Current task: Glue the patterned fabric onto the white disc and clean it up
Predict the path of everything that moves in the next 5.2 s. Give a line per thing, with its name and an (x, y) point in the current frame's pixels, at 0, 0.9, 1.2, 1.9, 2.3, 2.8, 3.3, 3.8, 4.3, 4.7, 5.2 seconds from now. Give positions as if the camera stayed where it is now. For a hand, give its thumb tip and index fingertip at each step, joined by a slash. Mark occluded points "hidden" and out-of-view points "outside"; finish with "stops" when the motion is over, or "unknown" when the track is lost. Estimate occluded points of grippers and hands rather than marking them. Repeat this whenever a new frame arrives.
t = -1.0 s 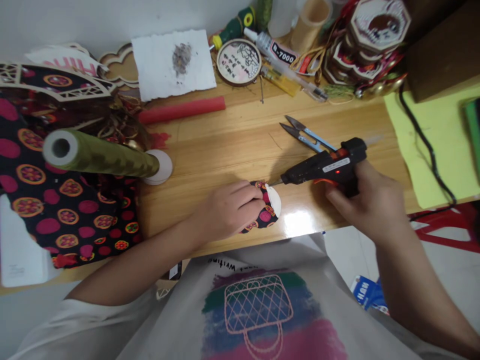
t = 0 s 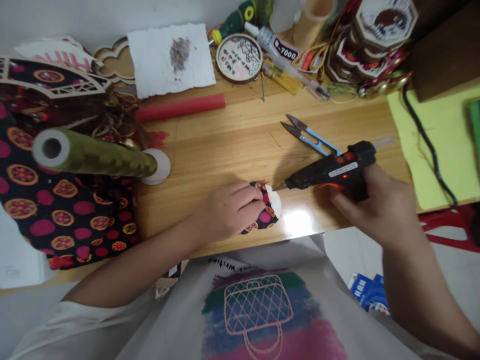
black hot glue gun: (341, 170) (344, 194) (345, 198) (343, 195) (339, 190) (345, 184) (344, 189) (346, 189) (338, 183) (337, 179) (341, 184)
right hand: (330, 189)/(358, 183) (327, 209)/(359, 210) (336, 211)/(361, 212) (333, 209)/(360, 208) (331, 204)/(357, 206) (328, 201)/(358, 199) (340, 203)/(359, 203) (338, 204)/(355, 203) (332, 197)/(352, 193) (332, 196)/(356, 192) (338, 200)/(357, 198)

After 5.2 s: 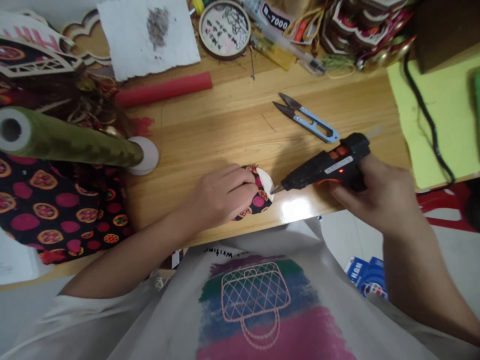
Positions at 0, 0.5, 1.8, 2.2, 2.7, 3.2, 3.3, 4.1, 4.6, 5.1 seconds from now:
black hot glue gun: (337, 165) (336, 170) (360, 153) (354, 147) stops
left hand: (255, 194)/(255, 196) (254, 193)/(254, 197) (255, 215)/(254, 198) (267, 227)/(262, 190) (270, 225)/(268, 186) (281, 238)/(267, 186) (282, 240)/(266, 186) (276, 232)/(274, 192) (272, 230)/(270, 192) (268, 226)/(266, 185)
right hand: (334, 181)/(353, 179) (329, 183)/(353, 182) (343, 176)/(357, 166) (336, 169)/(364, 153) (293, 208)/(296, 194) (285, 201)/(291, 187) (286, 201)/(290, 187) (288, 201)/(287, 187) (287, 200)/(291, 187) (275, 220)/(269, 200)

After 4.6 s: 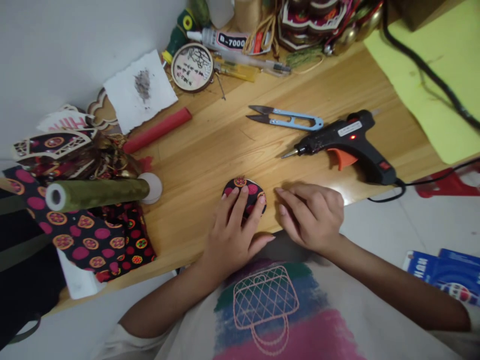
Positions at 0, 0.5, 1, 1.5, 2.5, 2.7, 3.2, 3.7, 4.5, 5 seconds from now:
left hand: (273, 237)/(263, 199) (267, 233)/(256, 193) (245, 227)/(255, 191) (239, 230)/(252, 187) (237, 210)/(252, 188) (236, 206)/(251, 188) (237, 207)/(247, 183) (238, 203)/(248, 184) (234, 200)/(244, 182) (244, 223)/(246, 207)
right hand: (281, 205)/(280, 192) (268, 228)/(262, 207) (265, 225)/(260, 208) (265, 224)/(259, 208) (265, 223)/(260, 207) (265, 223)/(259, 207) (265, 222)/(258, 207) (265, 222)/(259, 207) (264, 222)/(259, 207) (251, 219)/(249, 189)

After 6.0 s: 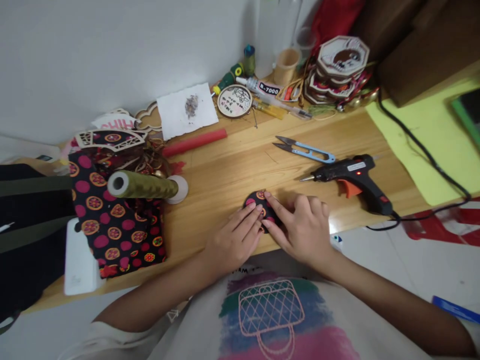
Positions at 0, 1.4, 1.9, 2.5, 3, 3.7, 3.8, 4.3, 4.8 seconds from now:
small black fabric piece with pink and orange pattern: (260, 211) (258, 210) (258, 209) (259, 210) (263, 211) (258, 216) (258, 216) (263, 207) (259, 226)
left hand: (258, 231)/(263, 218) (258, 230)/(262, 218) (258, 231)/(263, 218) (260, 224)/(266, 211) (263, 215)/(271, 203) (270, 210)/(264, 194) (270, 219)/(266, 194) (272, 205)/(275, 186) (269, 201)/(274, 192)
right hand: (263, 220)/(265, 193) (261, 220)/(262, 192) (267, 217)/(269, 196) (320, 206)/(320, 203) (371, 182)/(378, 175) (341, 186)/(359, 178) (338, 186)/(358, 179) stops

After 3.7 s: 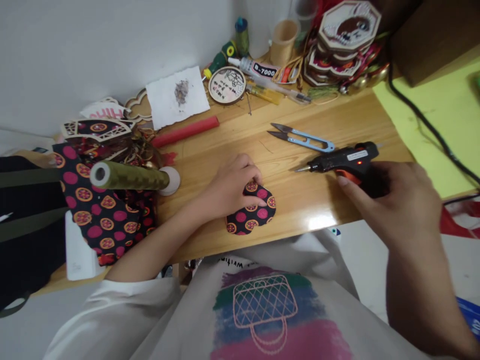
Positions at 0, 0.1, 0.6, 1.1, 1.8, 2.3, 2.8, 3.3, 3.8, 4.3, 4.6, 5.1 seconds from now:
black hot glue gun: (349, 161) (349, 161) (350, 161) (350, 160) (352, 157) (353, 160) (350, 163) (357, 171) (365, 174) (364, 179) (347, 187) (333, 190)
small black fabric piece with pink and orange pattern: (252, 209) (252, 209) (257, 200) (252, 219) (252, 219) (252, 219) (252, 219) (254, 221) (256, 222) (255, 222) (259, 217) (260, 220)
left hand: (263, 203)/(258, 186) (263, 212)/(259, 187) (265, 198)/(268, 178) (261, 193)/(266, 184) (254, 176)/(254, 183) (168, 64)/(173, 80) (173, 78)/(175, 76) (269, 196)/(271, 192) (273, 211)/(275, 211) (268, 213)/(270, 212) (269, 218)/(268, 213) (266, 215)/(267, 211)
right hand: (339, 177)/(361, 169) (336, 177)/(359, 170) (333, 182)/(361, 168) (336, 181)/(360, 168) (336, 180)/(358, 169) (340, 176)/(359, 168) (341, 177)/(358, 167) (347, 186)/(361, 175) (353, 192)/(372, 178) (350, 195)/(370, 181) (333, 202)/(352, 186) (327, 202)/(337, 191)

